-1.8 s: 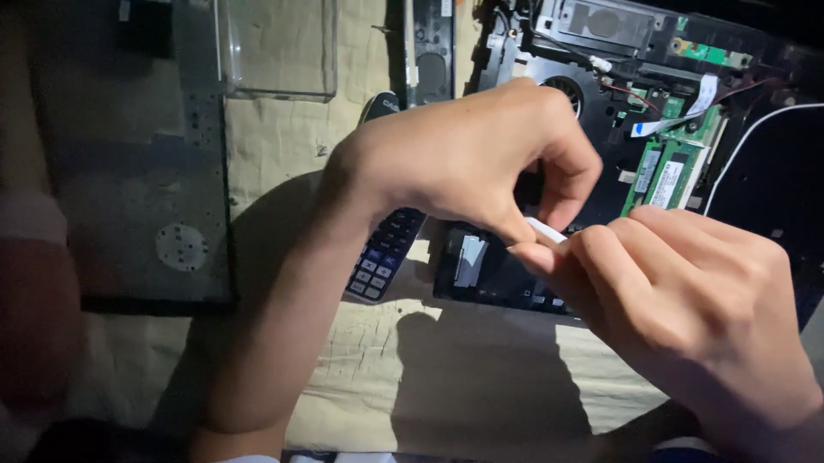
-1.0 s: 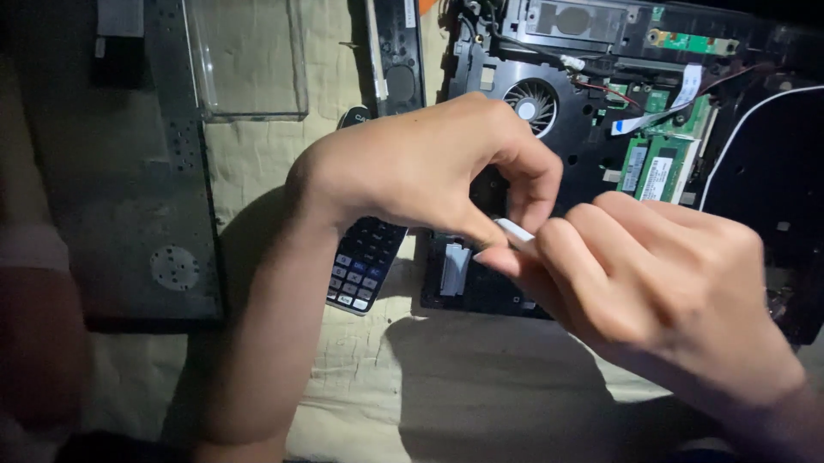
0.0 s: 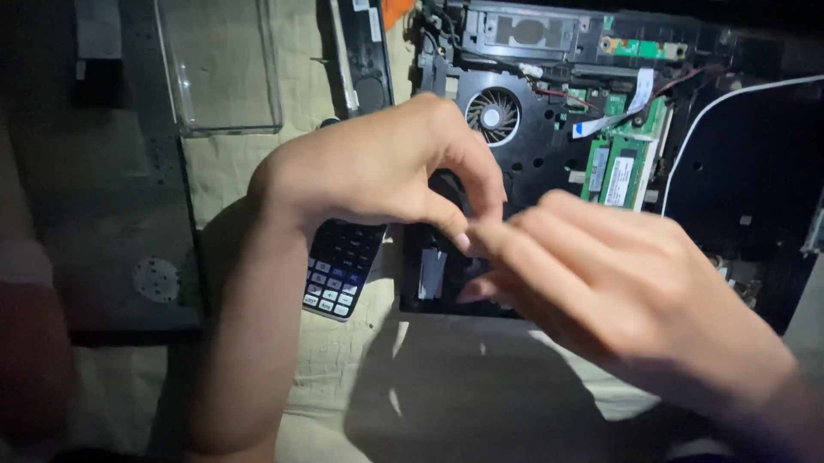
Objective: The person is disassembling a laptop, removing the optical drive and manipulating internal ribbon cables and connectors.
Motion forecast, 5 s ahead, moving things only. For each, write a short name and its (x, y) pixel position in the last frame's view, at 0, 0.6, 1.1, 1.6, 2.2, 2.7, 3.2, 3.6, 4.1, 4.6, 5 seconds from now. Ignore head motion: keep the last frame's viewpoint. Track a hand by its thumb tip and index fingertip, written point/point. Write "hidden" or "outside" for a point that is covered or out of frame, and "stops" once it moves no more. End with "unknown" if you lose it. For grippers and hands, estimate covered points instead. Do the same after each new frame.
small white-handled screwdriver: (485, 231) (479, 230) (461, 221) (456, 220) (452, 218) (448, 220) (502, 232) (550, 243) (547, 234) (541, 243) (536, 250)
left hand: (473, 251)/(484, 235) (455, 228)/(481, 229) (437, 229)/(488, 205) (450, 209)/(469, 193) (421, 99)/(460, 104) (419, 101)/(450, 92) (419, 98)/(453, 88) (498, 153)/(537, 160) (509, 190)/(529, 201) (513, 235)/(508, 232) (516, 244)/(528, 250)
right hand: (482, 271)/(487, 220) (439, 248)/(497, 227) (463, 217)/(499, 248) (477, 223)/(493, 234) (455, 218)/(493, 266) (464, 222)/(494, 264) (477, 224)/(484, 252) (575, 263)/(545, 234) (563, 238)/(572, 251) (534, 270)/(532, 258) (595, 295)/(563, 247)

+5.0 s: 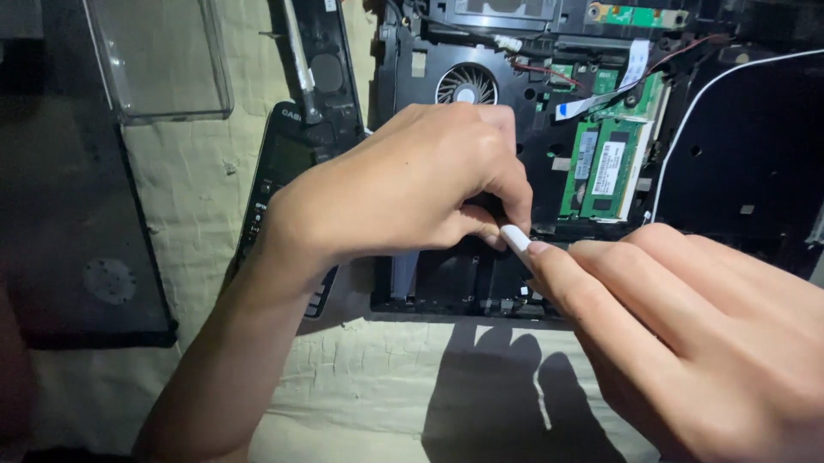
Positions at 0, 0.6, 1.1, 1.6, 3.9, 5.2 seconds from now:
small white-handled screwdriver: (518, 242) (553, 236) (539, 236) (526, 236) (528, 248) (527, 290)
left hand: (499, 233)/(512, 240) (528, 239)/(534, 238) (495, 230)/(520, 263) (527, 260)/(551, 267) (537, 278)/(546, 281) (543, 340)/(559, 304)
right hand: (580, 296)/(546, 240) (526, 219)/(613, 283) (603, 300)/(529, 229) (548, 252)/(569, 246) unknown

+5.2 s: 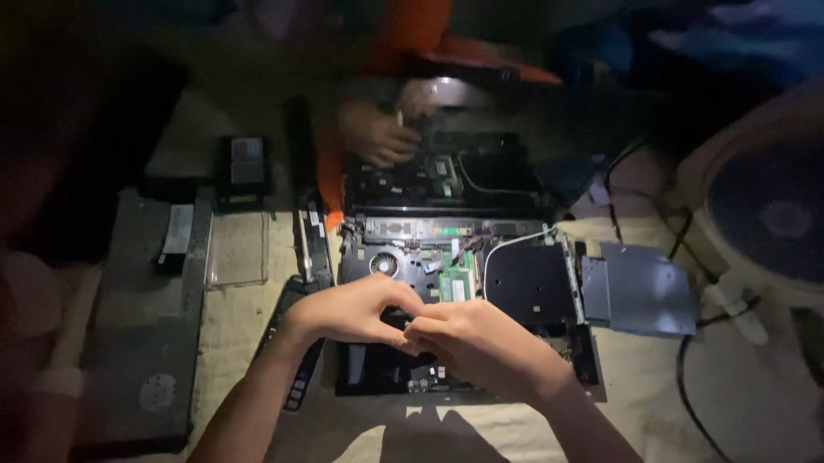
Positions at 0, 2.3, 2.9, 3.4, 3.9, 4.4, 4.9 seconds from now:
small white-handled screwdriver: (408, 328) (426, 318) (412, 312) (401, 307) (408, 311) (404, 301) (406, 304)
left hand: (419, 352)/(428, 339) (431, 324)/(430, 323) (406, 317)/(416, 321) (406, 330)/(417, 312) (405, 323)/(423, 320) (409, 324)/(416, 303) (409, 319)/(420, 312)
right hand: (425, 345)/(423, 350) (690, 336)/(644, 342) (414, 308)/(404, 299) (414, 302)/(413, 309) (396, 312)/(392, 284) (416, 302)/(418, 306) (387, 311)/(405, 285)

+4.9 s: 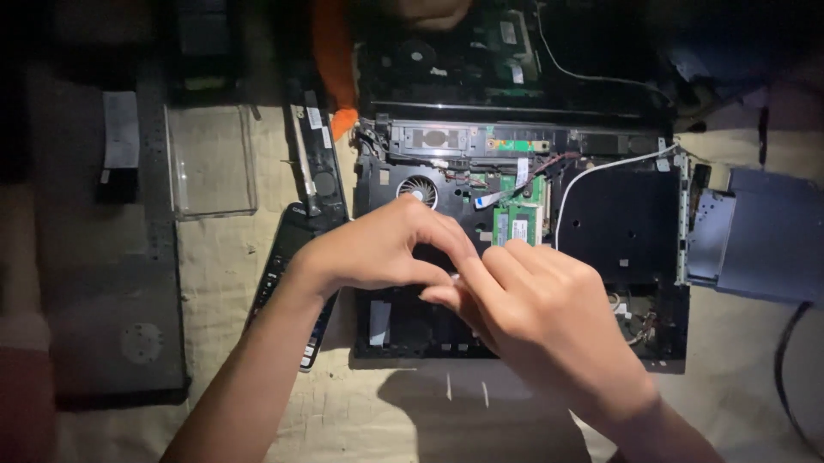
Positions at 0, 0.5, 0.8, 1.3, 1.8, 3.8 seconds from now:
left hand: (457, 293)/(474, 286) (422, 238)/(486, 192) (405, 212)/(443, 178) (384, 178)/(362, 162) outside/(148, 378) (91, 362)/(40, 439)
right hand: (430, 294)/(456, 252) (483, 292)/(479, 318) (493, 311)/(476, 319) (458, 280)/(467, 313) (454, 278)/(472, 305) unknown

